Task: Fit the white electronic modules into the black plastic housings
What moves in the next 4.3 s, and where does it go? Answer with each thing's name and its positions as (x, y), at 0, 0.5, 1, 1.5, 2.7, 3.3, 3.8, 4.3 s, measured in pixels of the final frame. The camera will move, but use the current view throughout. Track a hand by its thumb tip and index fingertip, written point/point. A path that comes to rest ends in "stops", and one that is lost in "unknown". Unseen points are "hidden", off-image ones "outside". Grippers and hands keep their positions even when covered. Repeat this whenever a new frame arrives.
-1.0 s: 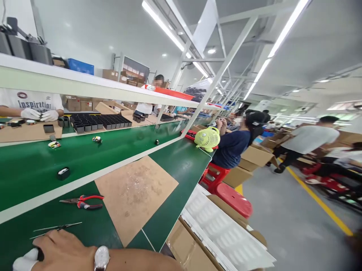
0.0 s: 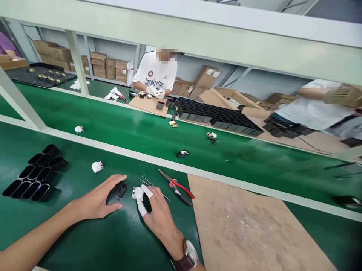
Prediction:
black plastic housing: (120, 191) (122, 188) (123, 198) (124, 199) (127, 206) (129, 202) (129, 199) (123, 204)
white electronic module: (137, 193) (140, 194) (136, 201) (135, 201) (129, 203) (131, 200) (133, 199) (130, 201)
white electronic module: (79, 129) (79, 129) (79, 129) (79, 129) (130, 143) (122, 158) (115, 170) (115, 170)
left hand: (118, 203)/(126, 178) (122, 200)/(129, 179) (130, 207)/(131, 189) (129, 205)/(135, 189) (126, 155)/(127, 146) unknown
right hand: (142, 197)/(140, 186) (145, 201)/(144, 188) (142, 207)/(139, 194) (140, 207)/(134, 196) (120, 213)/(123, 199) unknown

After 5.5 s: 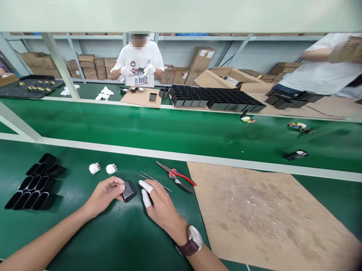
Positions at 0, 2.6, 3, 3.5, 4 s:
black plastic housing: (128, 191) (145, 141) stops
black plastic housing: (55, 171) hidden (122, 191) (119, 194) (118, 192)
white electronic module: (111, 169) (142, 184) (139, 185) (138, 192) (139, 194)
right hand: (147, 192)/(138, 179) (140, 190)/(137, 181) (143, 191)/(137, 182) (139, 201)/(136, 180) (146, 198)/(136, 185)

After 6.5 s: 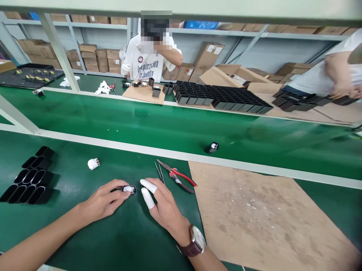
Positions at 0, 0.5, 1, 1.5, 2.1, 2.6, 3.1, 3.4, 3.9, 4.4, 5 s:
black plastic housing: (128, 190) (127, 185) (131, 168) (118, 117) (149, 124) stops
white electronic module: (130, 190) (131, 187) hidden hidden (149, 122) stops
black plastic housing: (45, 153) (45, 153) (45, 153) (45, 153) (25, 158) (62, 171) (99, 183) (120, 190) (114, 193) stops
white electronic module: (93, 164) (93, 164) (93, 164) (93, 164) (93, 164) (100, 169) (131, 185) (133, 189) (131, 196) (129, 193) (128, 193)
left hand: (123, 197)/(131, 196) (124, 181)/(126, 181) (126, 166)/(123, 165) (116, 119)/(114, 117) (48, 154)/(41, 153) unknown
right hand: (145, 192)/(140, 182) (136, 199)/(136, 180) (139, 193)/(138, 177) (139, 199)/(132, 190) (124, 194)/(116, 183) (102, 176)/(104, 173) (133, 192)/(130, 186) (132, 195)/(132, 182) (135, 204)/(129, 188) (138, 198)/(130, 186) (136, 199)/(132, 187)

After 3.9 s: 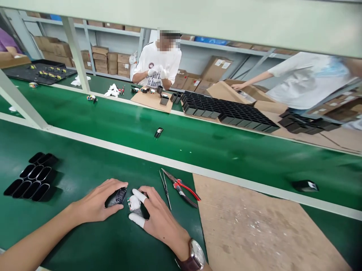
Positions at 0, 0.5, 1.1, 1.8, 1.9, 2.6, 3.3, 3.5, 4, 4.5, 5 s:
black plastic housing: (117, 197) (118, 195) (118, 200) (121, 201) (121, 202) (124, 204) (128, 201) (121, 199) (118, 202) (119, 204) (127, 202)
white electronic module: (134, 202) (134, 199) (134, 201) (131, 204) (131, 204) (130, 203) (131, 200) (125, 197) (122, 200) (123, 201) (129, 202)
metal tweezers: (166, 189) (166, 189) (166, 189) (166, 189) (166, 189) (166, 189) (152, 186) (138, 199) (137, 198) (136, 198) (147, 187)
left hand: (119, 203)/(127, 185) (120, 203)/(127, 180) (126, 213)/(131, 192) (126, 205)/(134, 188) (126, 205)/(134, 188) (127, 207)/(137, 193) (124, 202)/(127, 197) (124, 200)/(126, 184) (125, 201)/(127, 183) (126, 203)/(129, 193) (123, 205)/(129, 200)
right hand: (137, 211)/(132, 194) (141, 205)/(136, 193) (140, 207)/(138, 194) (138, 208)/(132, 198) (138, 208)/(132, 199) (128, 212)/(129, 209) (161, 192)/(153, 185) (150, 204)/(141, 202) (145, 204)/(139, 210) (147, 206)/(142, 214) (155, 192)/(149, 187)

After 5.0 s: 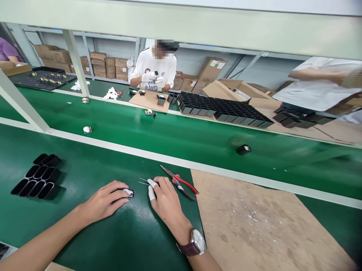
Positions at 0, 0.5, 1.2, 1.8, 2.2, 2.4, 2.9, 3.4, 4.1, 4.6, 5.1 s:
black plastic housing: (128, 193) (132, 187) (141, 133) (152, 131) stops
white electronic module: (130, 193) (136, 163) (143, 131) (152, 128) stops
black plastic housing: (40, 159) (40, 159) (40, 159) (40, 159) (40, 159) (40, 159) (59, 157) (121, 187) (126, 188) (127, 192) (129, 193)
white electronic module: (87, 129) (87, 129) (87, 129) (119, 132) (132, 182) (127, 182) (129, 187) (135, 195) (137, 192) (135, 194) (134, 194)
metal tweezers: (147, 183) (146, 184) (155, 181) stops
left hand: (125, 200)/(130, 195) (124, 179)/(123, 183) (132, 135)/(129, 134) (120, 132)/(117, 126) (134, 187)/(141, 173) (104, 168)/(107, 153) (74, 155)/(68, 162) (125, 201)/(125, 184) (123, 195)/(131, 175) (124, 198)/(134, 179) (127, 201)/(135, 180)
right hand: (155, 187)/(149, 183) (152, 189)/(145, 179) (145, 195)/(139, 190) (141, 198)/(141, 191) (142, 193)/(141, 180) (140, 195)/(136, 183) (134, 195)/(129, 186) (137, 202)/(134, 186) (144, 198)/(139, 187) (141, 199)/(136, 189) (140, 202)/(135, 190)

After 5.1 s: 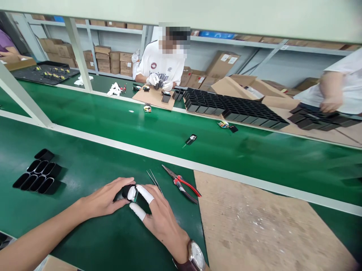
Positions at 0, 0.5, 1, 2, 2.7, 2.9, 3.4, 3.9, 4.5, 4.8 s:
metal tweezers: (155, 181) (155, 181) (146, 187) (145, 193) (145, 191) (146, 192) (145, 194) (145, 193) (146, 192) (150, 182)
left hand: (125, 199)/(134, 179) (124, 200)/(134, 185) (127, 197)/(131, 190) (127, 198)/(131, 187) (128, 198)/(131, 186) (128, 198)/(130, 186) (128, 198)/(131, 186) (128, 198)/(131, 186) (128, 198)/(132, 186) (128, 200)/(137, 195)
right hand: (139, 202)/(134, 190) (137, 200)/(131, 191) (157, 192)/(148, 188) (153, 198)/(150, 209) (155, 197)/(151, 205) (154, 197)/(150, 206) (156, 199)/(148, 205) (154, 198)/(148, 205) (155, 193)/(147, 192) (157, 186)/(151, 181)

